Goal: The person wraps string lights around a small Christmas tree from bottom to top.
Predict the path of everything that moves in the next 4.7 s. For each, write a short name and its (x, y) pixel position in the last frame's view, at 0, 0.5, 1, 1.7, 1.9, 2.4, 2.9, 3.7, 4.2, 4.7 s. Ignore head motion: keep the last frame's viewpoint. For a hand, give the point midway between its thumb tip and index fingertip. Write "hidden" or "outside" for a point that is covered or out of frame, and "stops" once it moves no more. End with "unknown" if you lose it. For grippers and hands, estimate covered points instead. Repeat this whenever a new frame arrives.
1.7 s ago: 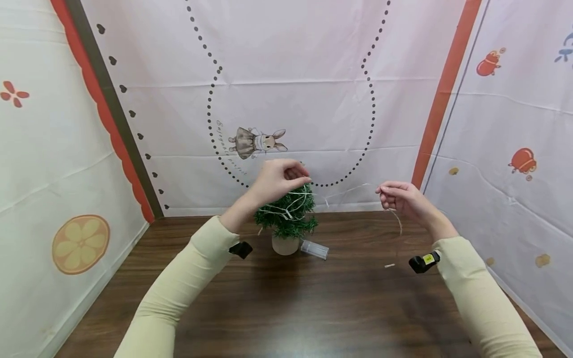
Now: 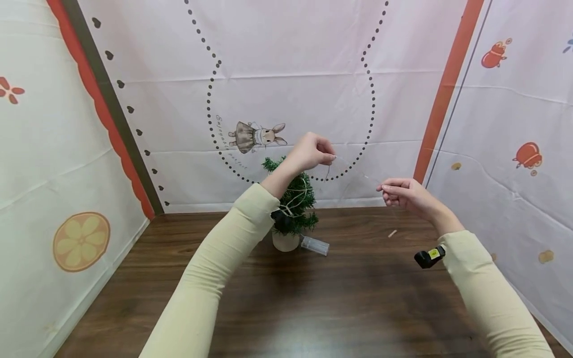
left hand: (332, 158) (311, 148) (296, 143) (272, 148) (268, 150) (262, 151) (256, 153) (250, 166) (257, 179) (262, 182)
right hand: (379, 190) (379, 186) (365, 172) (335, 161) (331, 159) (321, 159) (314, 163) (319, 174) (325, 185) (340, 190)

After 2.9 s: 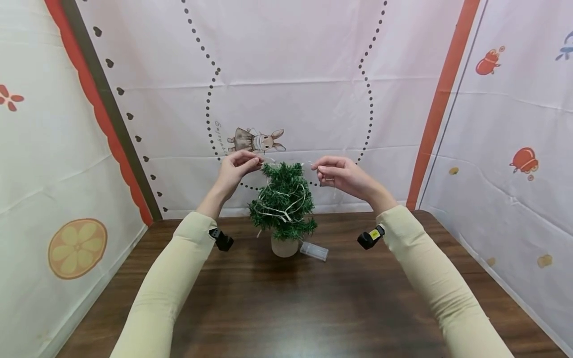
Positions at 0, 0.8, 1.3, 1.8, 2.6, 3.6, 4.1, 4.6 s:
left hand: (255, 158) (249, 172) (255, 185) (261, 188) (263, 179) (323, 180) (318, 171) (307, 160)
right hand: (312, 169) (318, 179) (324, 190) (339, 195) (356, 194) (352, 179) (346, 175) (332, 172)

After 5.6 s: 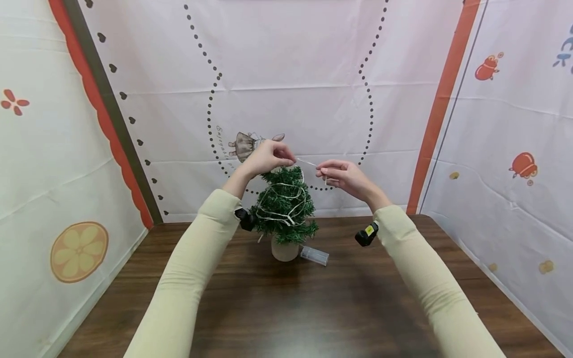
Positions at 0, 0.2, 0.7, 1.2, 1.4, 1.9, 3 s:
left hand: (291, 162) (288, 164) (280, 162) (268, 168) stops
right hand: (317, 170) (314, 172) (309, 172) (312, 178) (311, 183) (311, 194) unknown

